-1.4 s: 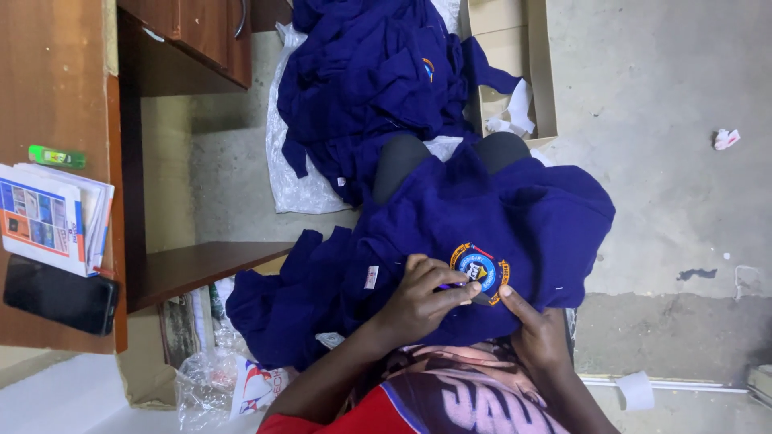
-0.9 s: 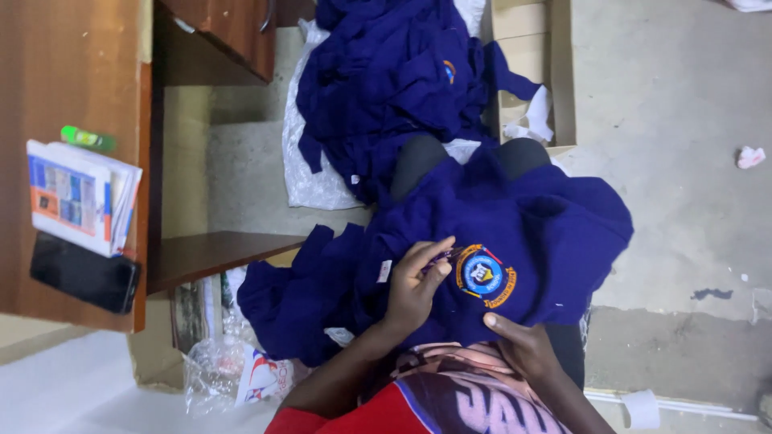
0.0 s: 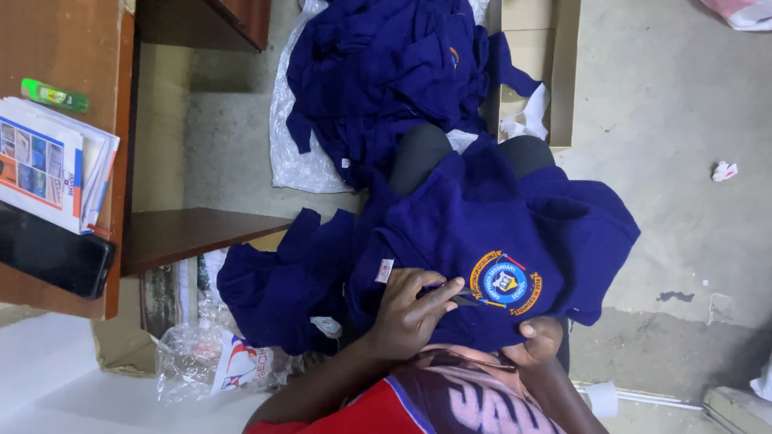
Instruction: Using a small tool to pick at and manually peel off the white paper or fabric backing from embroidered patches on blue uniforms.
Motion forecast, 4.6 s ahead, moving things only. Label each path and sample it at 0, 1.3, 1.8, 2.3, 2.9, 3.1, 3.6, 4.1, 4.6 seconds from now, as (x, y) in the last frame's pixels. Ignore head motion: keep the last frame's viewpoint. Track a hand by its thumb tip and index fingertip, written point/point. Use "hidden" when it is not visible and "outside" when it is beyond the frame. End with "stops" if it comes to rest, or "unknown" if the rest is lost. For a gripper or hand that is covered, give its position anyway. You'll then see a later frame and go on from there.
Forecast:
small purple-handled thread snips: (458, 298) hidden (459, 266) (472, 264) stops
left hand: (453, 306)/(462, 283) (445, 262)/(453, 243) (464, 282)/(482, 255) (465, 278)/(486, 261) stops
right hand: (516, 318)/(498, 268) (489, 320)/(491, 328) (496, 309)/(502, 287) (497, 310)/(507, 293) (517, 299)/(509, 291) (503, 308)/(505, 295) (517, 299)/(508, 290) (506, 308)/(505, 296) (508, 303)/(506, 292)

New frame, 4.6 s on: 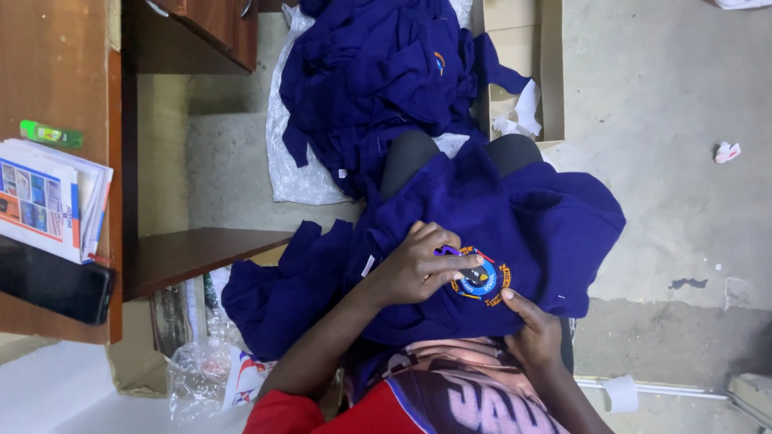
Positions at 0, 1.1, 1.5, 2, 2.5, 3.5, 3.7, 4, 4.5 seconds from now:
right hand: (507, 301)/(504, 291) (511, 299)/(504, 289) (500, 309)/(506, 293) (501, 312)/(507, 294) (501, 316)/(507, 297) (512, 296)/(499, 287) stops

